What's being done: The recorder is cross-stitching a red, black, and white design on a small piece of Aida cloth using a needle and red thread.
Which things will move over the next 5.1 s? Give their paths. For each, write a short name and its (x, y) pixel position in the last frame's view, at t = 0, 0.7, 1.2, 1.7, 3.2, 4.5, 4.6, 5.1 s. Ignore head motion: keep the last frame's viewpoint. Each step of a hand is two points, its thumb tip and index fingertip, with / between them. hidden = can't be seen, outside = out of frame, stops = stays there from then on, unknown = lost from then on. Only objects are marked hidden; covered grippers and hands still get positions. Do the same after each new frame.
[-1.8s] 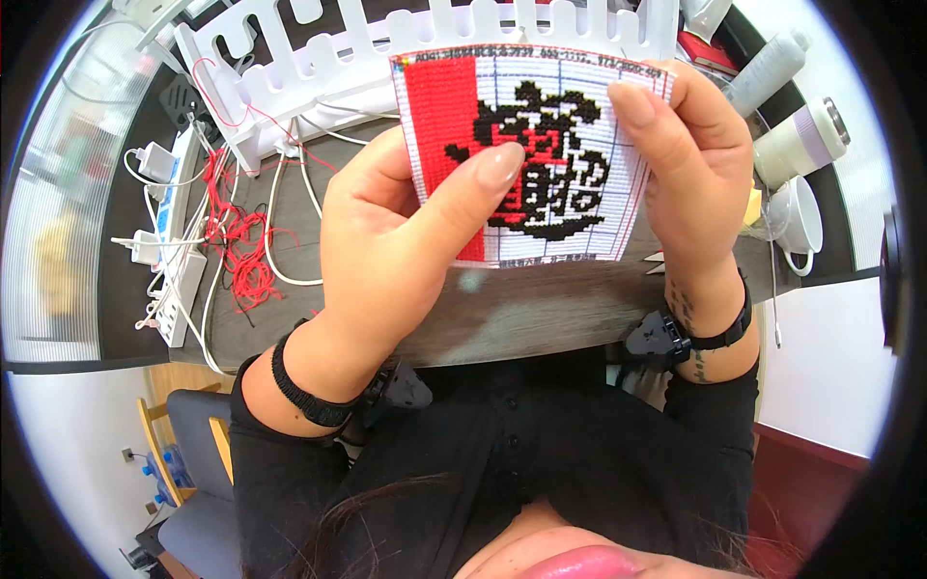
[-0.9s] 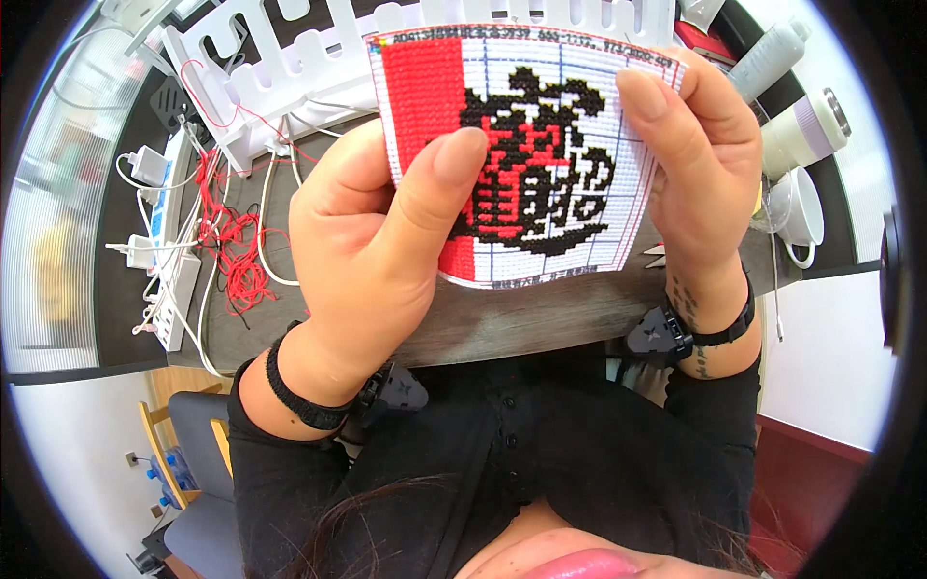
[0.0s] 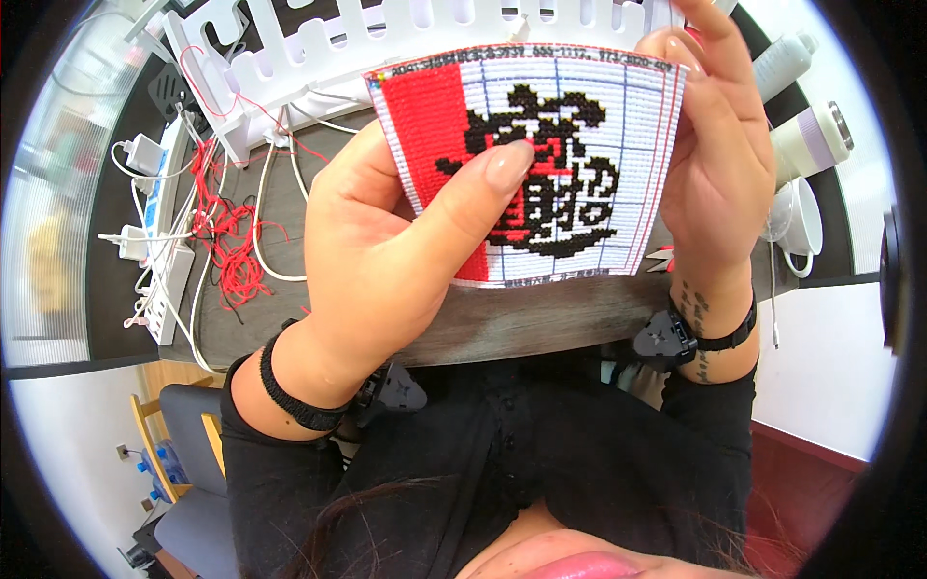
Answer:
needle with red thread: hidden hidden hidden hidden (755, 143) (556, 153) (555, 152) (560, 169)
left hand: (512, 166)/(510, 114) (506, 187)/(502, 122) unknown
right hand: (698, 45)/outside (594, 140)/(570, 86) (608, 124)/(581, 66) (622, 111)/(572, 56) (740, 159)/(747, 113) (584, 154)/(568, 135) (604, 157)/(589, 136) (598, 163)/(572, 149)

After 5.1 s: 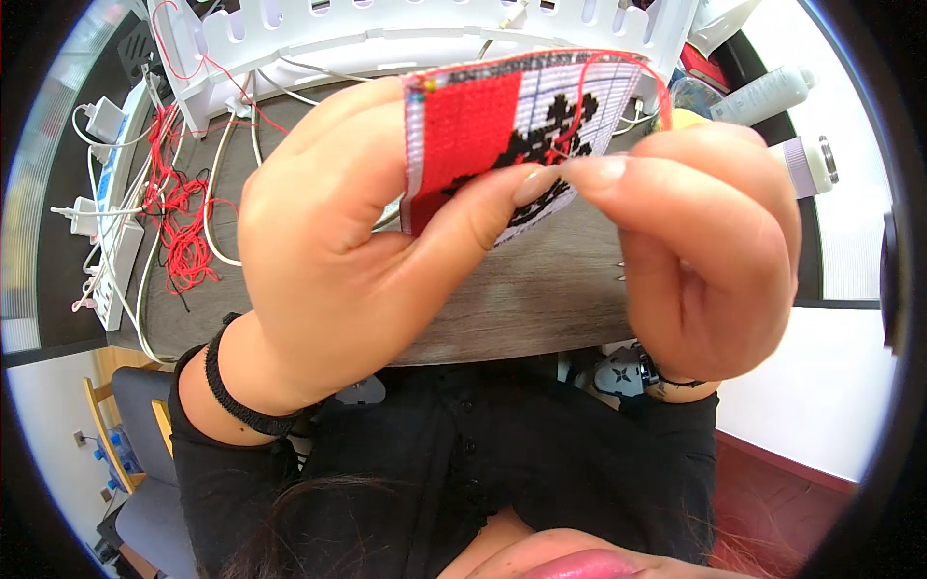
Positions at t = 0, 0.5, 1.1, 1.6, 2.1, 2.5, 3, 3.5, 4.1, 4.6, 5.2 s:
cross-stitch Aida cloth: (519, 142) (551, 167) (538, 169) (543, 158) (543, 162) (541, 162) (545, 166) (541, 168) (547, 179) (544, 179) (530, 170)
left hand: (493, 175)/(487, 112) (532, 193)/(522, 106) (521, 190)/(526, 119) (517, 183)/(530, 113) (519, 189)/(529, 121) (522, 185)/(529, 120) (522, 186)/(538, 120) (521, 188)/(533, 125) (518, 191)/(541, 122) (516, 186)/(536, 127) (510, 176)/(524, 113)
right hand: (602, 167)/(586, 148) (622, 138)/(580, 55) (706, 76)/(666, 43) (722, 53)/(670, 13) (648, 107)/(603, 37) (649, 115)/(608, 41) (654, 138)/(606, 69) (608, 174)/(601, 100) (586, 167)/(587, 90) (583, 169)/(587, 92) (588, 179)/(598, 96)

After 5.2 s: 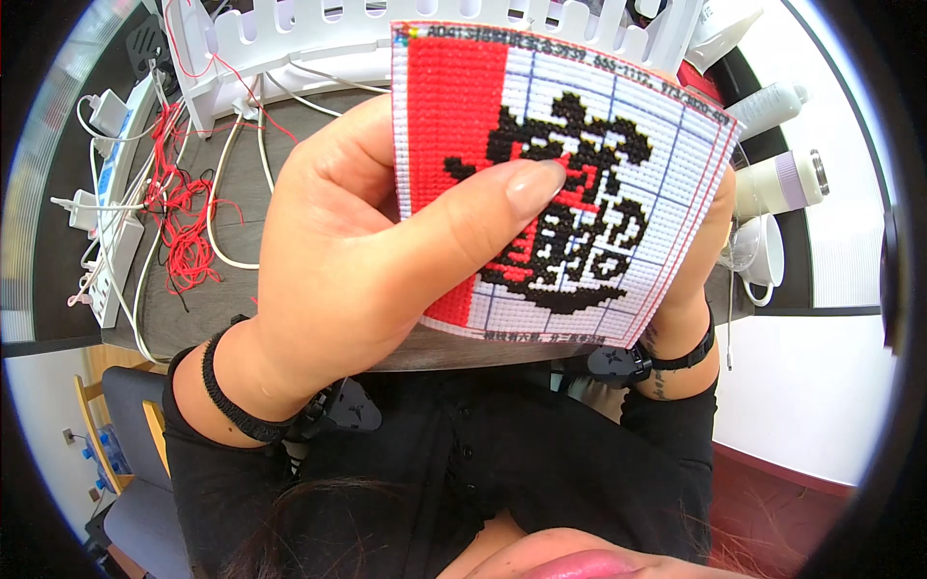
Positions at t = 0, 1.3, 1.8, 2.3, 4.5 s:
cross-stitch Aida cloth: (553, 184) (559, 197) (536, 188) (561, 196) (570, 198)
left hand: (539, 188)/(547, 131) (543, 202)/(554, 141) (533, 194)/(543, 132) (547, 206)/(562, 140) (541, 201)/(557, 140)
right hand: (600, 194)/(610, 117) (691, 164)/(599, 71) (660, 147)/(596, 75) (706, 168)/(604, 73) (605, 197)/(618, 99)

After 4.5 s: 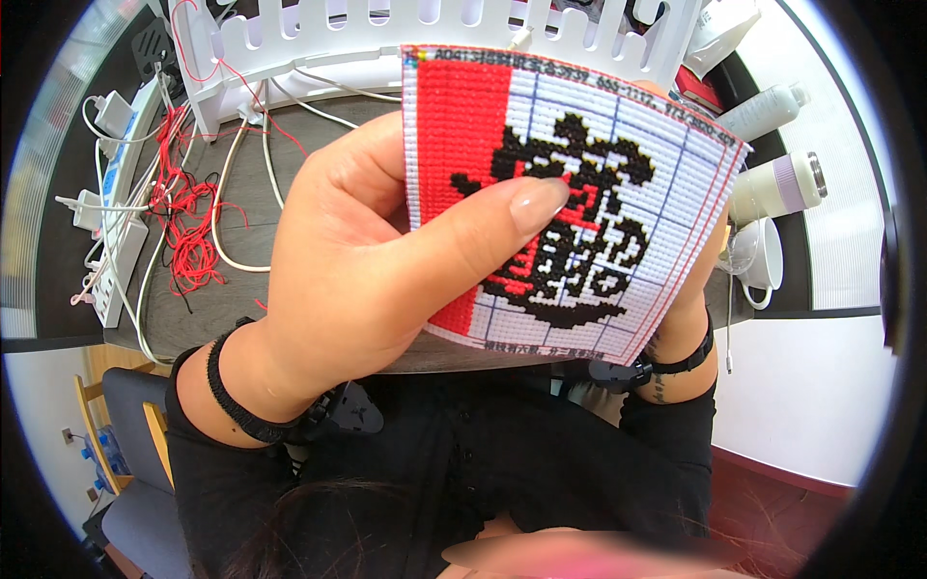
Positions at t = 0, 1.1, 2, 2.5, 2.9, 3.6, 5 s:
cross-stitch Aida cloth: (559, 201) (605, 220) (537, 189) (543, 187) (539, 184) (530, 177) (564, 205)
needle with red thread: hidden (610, 208) (730, 250) (677, 191) (575, 173) (557, 171) (564, 191)
left hand: (530, 204)/(547, 146) (590, 228)/(600, 166) (522, 195)/(523, 150) (520, 199)/(525, 150) unknown
right hand: (595, 200)/(608, 106) (635, 197)/(648, 130) (823, 341)/(801, 322) (767, 250)/(774, 225) (617, 183)/(639, 167) (619, 191)/(606, 168) (603, 146)/(598, 95)

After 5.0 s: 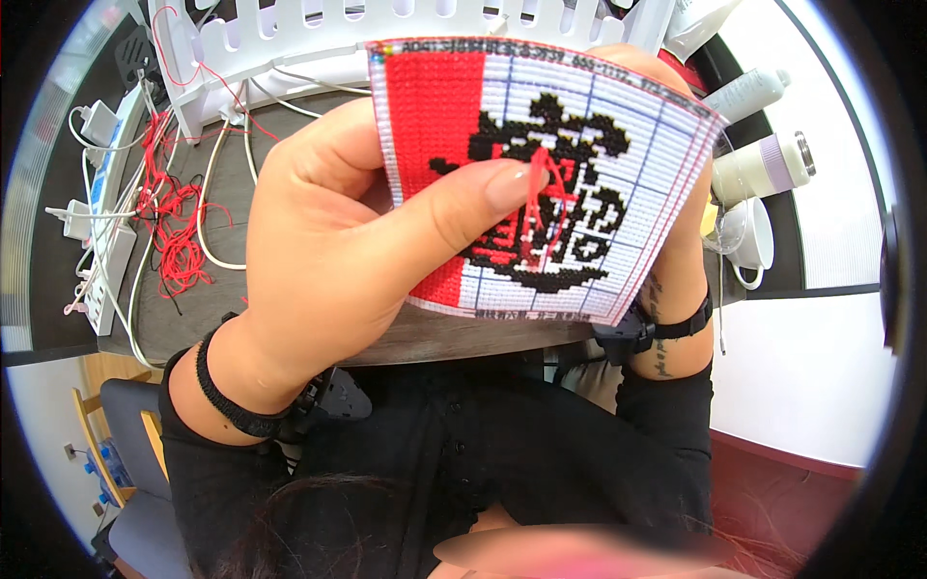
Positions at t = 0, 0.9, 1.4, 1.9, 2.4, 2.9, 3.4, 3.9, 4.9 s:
cross-stitch Aida cloth: (536, 179) (529, 174) (517, 166) (520, 168) (523, 169) (523, 171) hidden hidden (508, 161)
needle with red thread: (540, 171) hidden hidden hidden hidden hidden hidden hidden (544, 139)
left hand: (514, 192)/(521, 135) (509, 188)/(520, 125) (504, 172)/(511, 121) unknown
right hand: (577, 124)/(570, 74) (664, 60)/(655, 41) (653, 112)/(572, 76) (634, 119)/(568, 68) (645, 127)/(573, 54) (658, 123)/(567, 53) (653, 116)/(579, 55) (635, 115)/(568, 64) (727, 126)/(730, 53)

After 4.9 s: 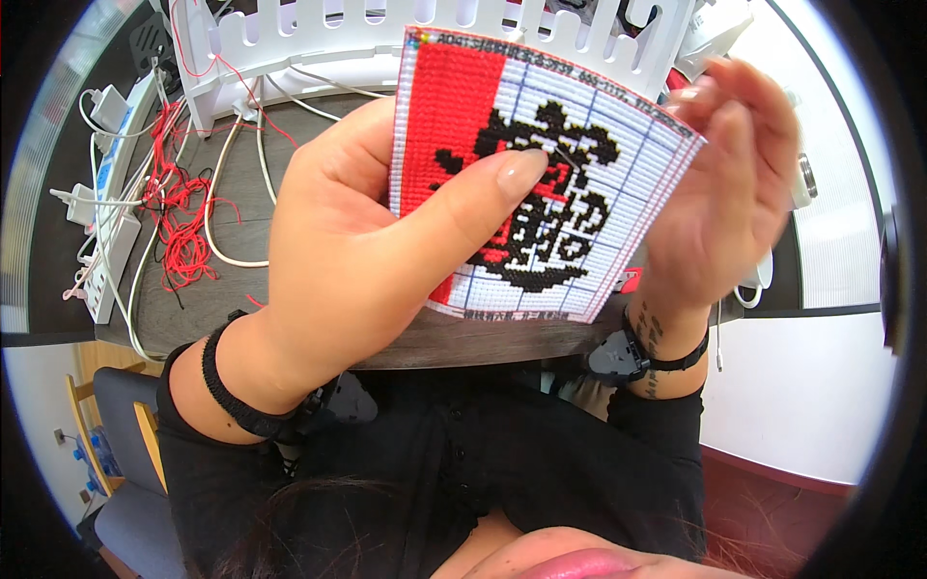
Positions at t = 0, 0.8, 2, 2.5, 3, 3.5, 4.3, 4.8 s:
cross-stitch Aida cloth: (530, 177) hidden (525, 173) (522, 175) (555, 203) (542, 184) (546, 189) (537, 182)
needle with red thread: (566, 158) (786, 228) (564, 149) (555, 160) (579, 207) (562, 183) hidden hidden
right hand: (738, 153)/(744, 83) (852, 244)/(855, 229) (619, 167)/(623, 149) (601, 169)/(593, 157) (786, 135)/(772, 84) (588, 149)/(594, 86) (660, 80)/(649, 67) (635, 133)/(590, 88)

